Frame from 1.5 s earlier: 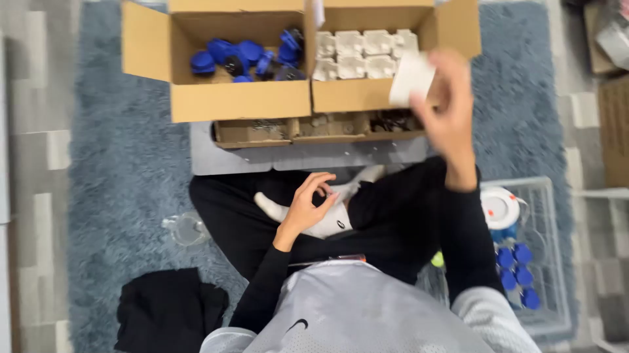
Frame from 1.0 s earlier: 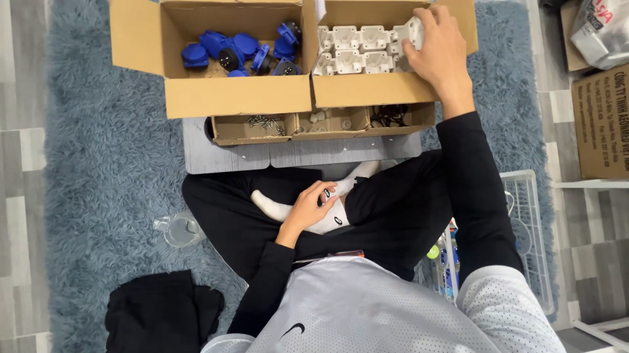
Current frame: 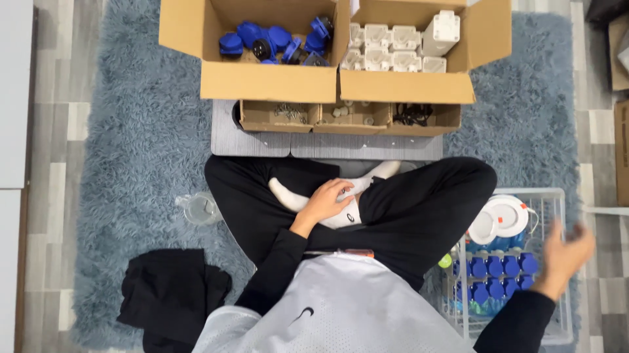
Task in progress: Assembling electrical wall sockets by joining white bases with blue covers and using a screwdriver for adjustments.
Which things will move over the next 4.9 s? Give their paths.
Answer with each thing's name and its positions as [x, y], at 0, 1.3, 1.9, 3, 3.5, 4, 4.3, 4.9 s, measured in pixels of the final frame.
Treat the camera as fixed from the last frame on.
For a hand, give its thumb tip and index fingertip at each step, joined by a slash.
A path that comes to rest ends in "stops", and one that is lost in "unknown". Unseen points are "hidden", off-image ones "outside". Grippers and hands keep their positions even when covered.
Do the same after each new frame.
white socket with blue cover: hidden hidden [577, 278] [341, 154] stops
left hand: [349, 198]/[352, 187] [350, 208]/[355, 197] [352, 201]/[355, 190] [336, 157]/[340, 147] [344, 157]/[334, 155] [339, 159]/[344, 150] [347, 158]/[335, 154] [341, 160]/[342, 152]
right hand: [556, 220]/[579, 222] [505, 316]/[522, 320] [567, 279]/[599, 283] [342, 166]/[350, 146] stops

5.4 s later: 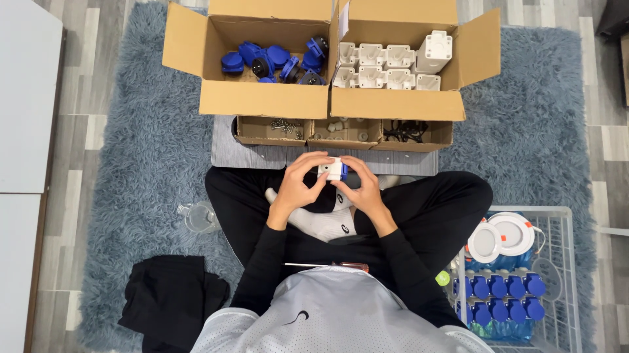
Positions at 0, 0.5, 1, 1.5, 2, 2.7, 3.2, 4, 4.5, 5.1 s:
orange-handled screwdriver: [331, 265] [331, 265] [331, 265] [331, 265] [331, 265] [331, 265] [332, 262] [340, 255] [397, 190] [396, 178]
left hand: [326, 172]/[332, 163] [334, 175]/[331, 162] [331, 168]/[334, 164] [338, 155]/[340, 155] [340, 175]/[339, 167] stops
right hand: [332, 180]/[342, 160] [332, 179]/[341, 159] [331, 179]/[341, 159] [330, 178]/[341, 158] [340, 179]/[346, 155] [367, 176]/[369, 168] [367, 267]/[366, 265] [365, 256]/[358, 250] [440, 188]/[431, 183] [440, 181]/[433, 176]

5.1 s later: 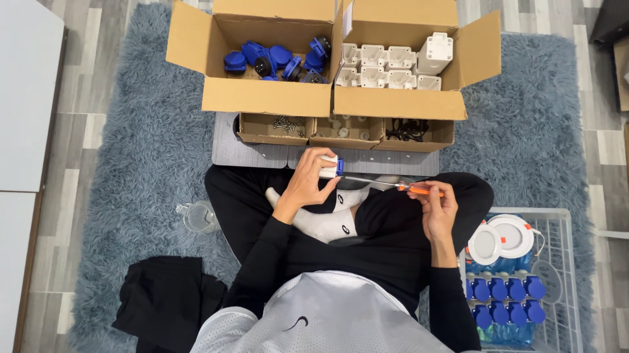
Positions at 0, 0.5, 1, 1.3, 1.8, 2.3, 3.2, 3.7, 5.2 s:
right hand: [436, 187]/[429, 182] [426, 185]/[421, 183] [409, 195]/[412, 182] [418, 183]/[411, 182] [420, 180]/[412, 179] [416, 183]/[413, 180] [416, 190]/[416, 181] [422, 180]/[415, 179] [419, 183]/[414, 178]

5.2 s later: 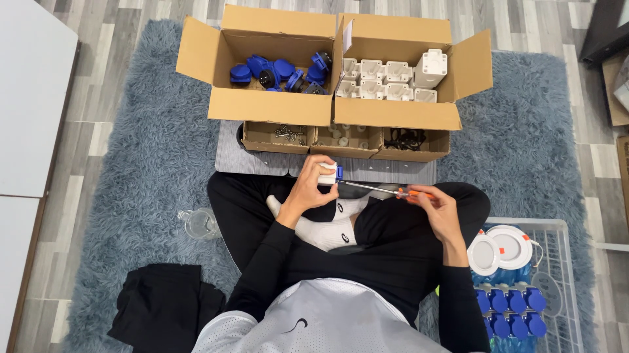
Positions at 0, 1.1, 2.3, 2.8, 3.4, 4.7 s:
orange-handled screwdriver: [393, 192] [394, 191] [398, 189] [396, 179] [394, 185] [389, 190]
left hand: [337, 184]/[332, 174] [338, 183]/[331, 174] [300, 140]/[297, 141] [341, 182]/[336, 153] [331, 182]/[340, 165] [338, 179]/[337, 175]

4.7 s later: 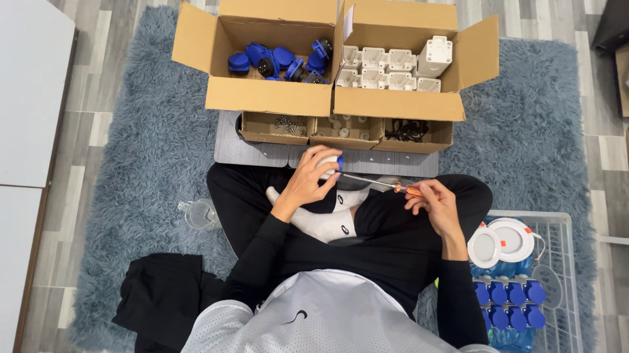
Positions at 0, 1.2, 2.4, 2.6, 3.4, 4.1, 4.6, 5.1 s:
right hand: [425, 185]/[415, 182] [423, 181]/[408, 182] [416, 187]/[410, 182] [411, 195]/[415, 183] [422, 183]/[409, 183] stops

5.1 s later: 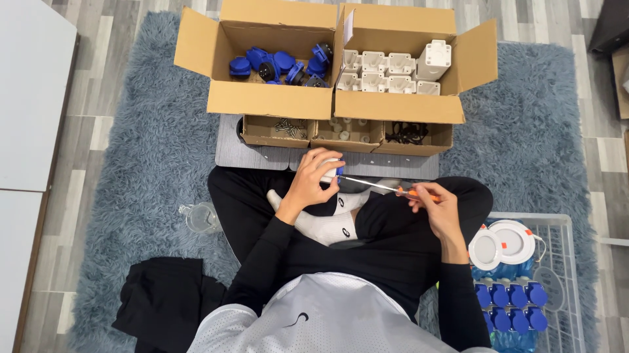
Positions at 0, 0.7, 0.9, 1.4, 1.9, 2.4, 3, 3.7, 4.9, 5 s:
left hand: [337, 178]/[344, 165] [338, 179]/[344, 165] [338, 178]/[344, 164] [341, 174]/[346, 166] [313, 151]/[314, 150] [309, 151]/[310, 151] [340, 178]/[338, 152] [339, 179]/[341, 169] stops
right hand: [419, 186]/[414, 183] [417, 196]/[416, 189] [413, 198]/[416, 191] [419, 198]/[422, 191] [422, 197]/[424, 191] [424, 196]/[425, 186] [431, 189]/[426, 182] stops

